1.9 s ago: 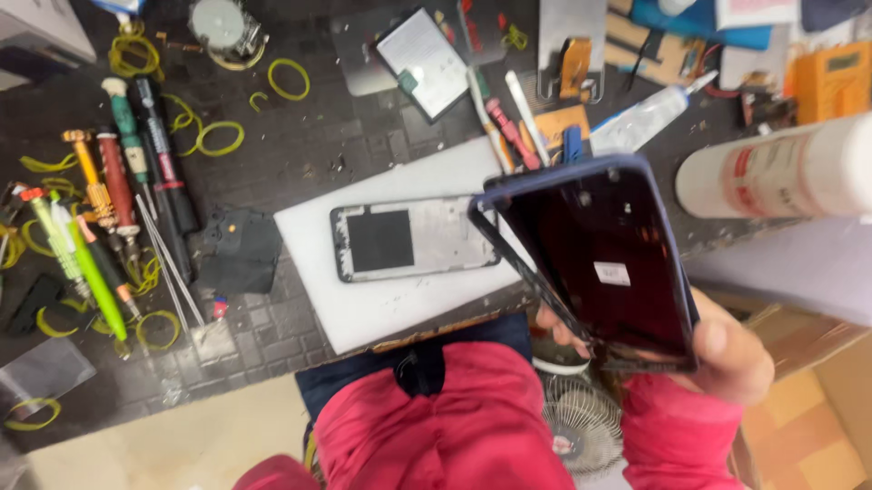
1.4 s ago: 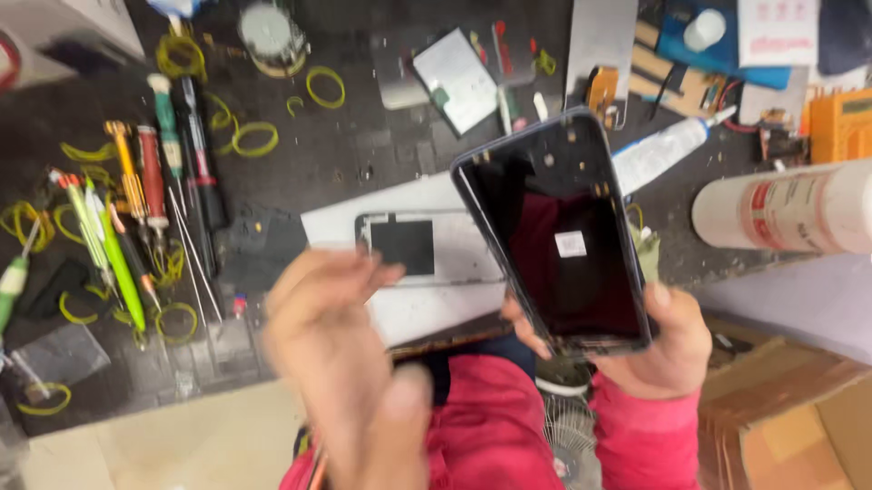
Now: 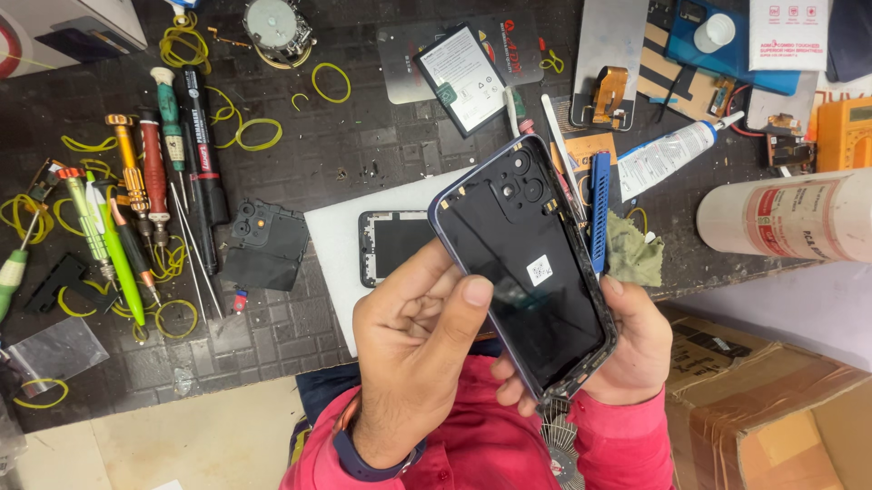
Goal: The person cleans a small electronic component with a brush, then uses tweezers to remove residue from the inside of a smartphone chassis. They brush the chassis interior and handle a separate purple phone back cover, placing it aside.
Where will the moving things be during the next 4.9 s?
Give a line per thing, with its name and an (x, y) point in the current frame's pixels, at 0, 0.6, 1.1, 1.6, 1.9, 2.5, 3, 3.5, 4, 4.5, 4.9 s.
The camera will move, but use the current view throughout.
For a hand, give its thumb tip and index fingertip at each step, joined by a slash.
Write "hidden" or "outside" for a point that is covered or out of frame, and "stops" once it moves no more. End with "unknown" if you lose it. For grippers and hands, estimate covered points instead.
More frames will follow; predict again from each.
purple phone back cover: (525, 268) (522, 282) (490, 281) (470, 274) (461, 268) (481, 269) (494, 270) (468, 280) (486, 295) (497, 295) (497, 301)
left hand: (478, 283)/(486, 228) (478, 303)/(476, 220) (441, 312)/(467, 192) (436, 297)/(441, 184) (433, 293)/(428, 180) (471, 293)/(436, 189) (494, 290)/(443, 192) (475, 344)/(433, 183) (531, 390)/(457, 200) (512, 372)/(462, 202) (537, 379)/(467, 223)
right hand: (618, 278)/(506, 299) (614, 284)/(518, 300) (640, 292)/(550, 275) (529, 384)/(565, 334) (542, 364)/(563, 341) (607, 335)/(603, 325) (623, 305)/(608, 306) (549, 417)/(580, 341) (539, 346)/(569, 332) (568, 349)/(589, 336) (536, 350)/(583, 320)

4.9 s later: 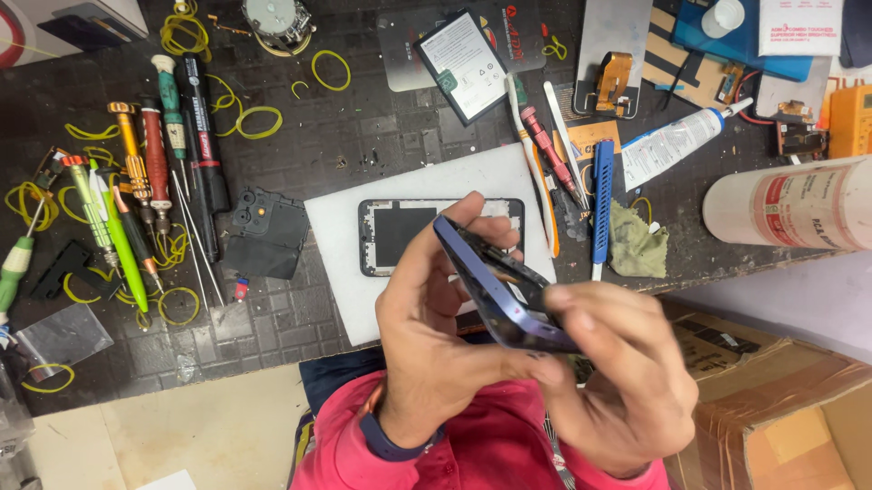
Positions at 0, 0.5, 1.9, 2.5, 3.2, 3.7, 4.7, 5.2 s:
purple phone back cover: (501, 286) (505, 298) (514, 319) (488, 303) (473, 296) (481, 283) (453, 278) (452, 272)
left hand: (541, 361)/(473, 210) (495, 276)/(482, 229) (518, 269)/(499, 256) (458, 246)/(443, 235) (419, 254)/(407, 239) (511, 319)/(425, 202) (441, 278)/(432, 207) (440, 263)/(435, 201)
right hand: (540, 334)/(587, 303) (564, 302)/(583, 257) (561, 312)/(572, 286) (542, 327)/(563, 299) (544, 337)/(566, 325) (536, 335)/(561, 338) (598, 314)/(590, 282) (572, 345)/(591, 320)

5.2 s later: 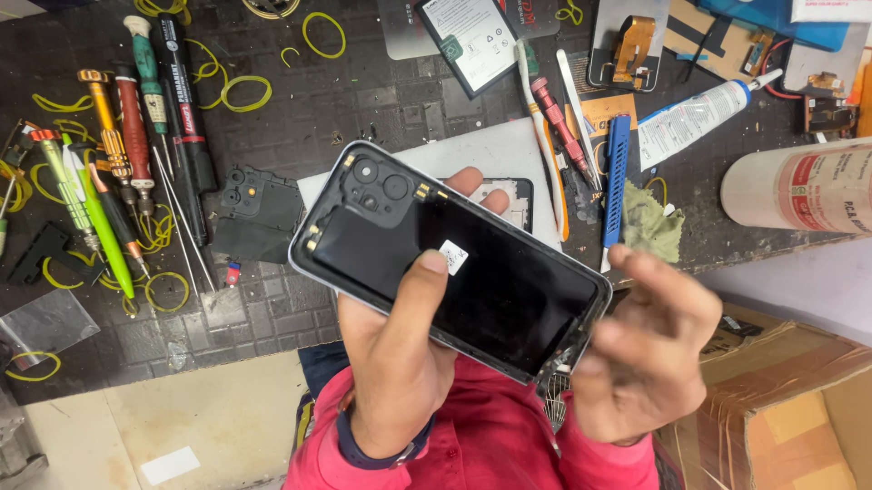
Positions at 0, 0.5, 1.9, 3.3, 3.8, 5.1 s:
purple phone back cover: (450, 261) (519, 301) (363, 279) (361, 279) (417, 285) (636, 15)
left hand: (437, 252)/(430, 180) (432, 298)/(448, 205) (407, 323)/(366, 200) (433, 335)/(349, 211) (463, 354)/(359, 243) (418, 266)/(394, 260)
right hand: (585, 344)/(606, 316) (647, 373)/(671, 360) (746, 166)/(750, 168) (624, 264)/(630, 248) (515, 320)/(536, 314) (684, 116)/(690, 103)

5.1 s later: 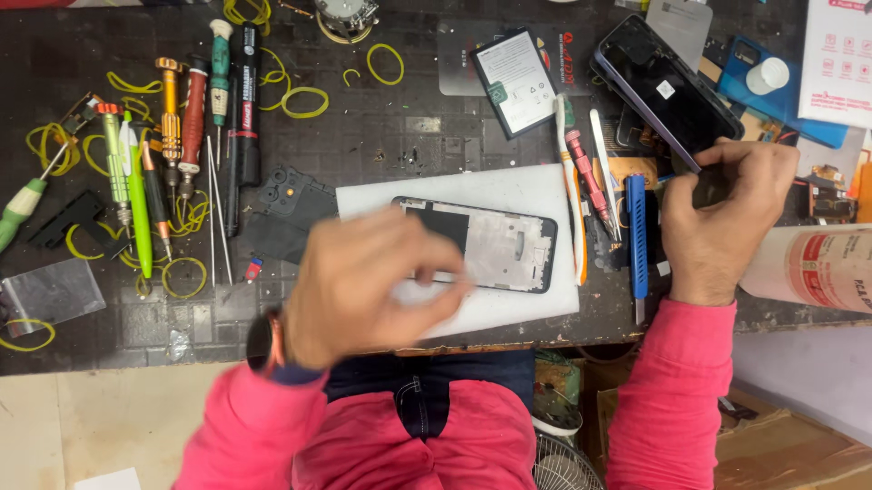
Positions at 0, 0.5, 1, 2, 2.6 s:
purple phone back cover: (665, 93) (683, 85) stops
silver metal tweezers: (604, 166) (604, 166) (599, 157) (745, 159) (754, 160)
left hand: (464, 286)/(445, 278) (504, 280)/(506, 204) (489, 293)/(503, 203) stops
right hand: (698, 183)/(706, 173) (708, 181)/(706, 171) (609, 191)/(625, 192) (706, 164)/(712, 165) (728, 160)/(801, 155)

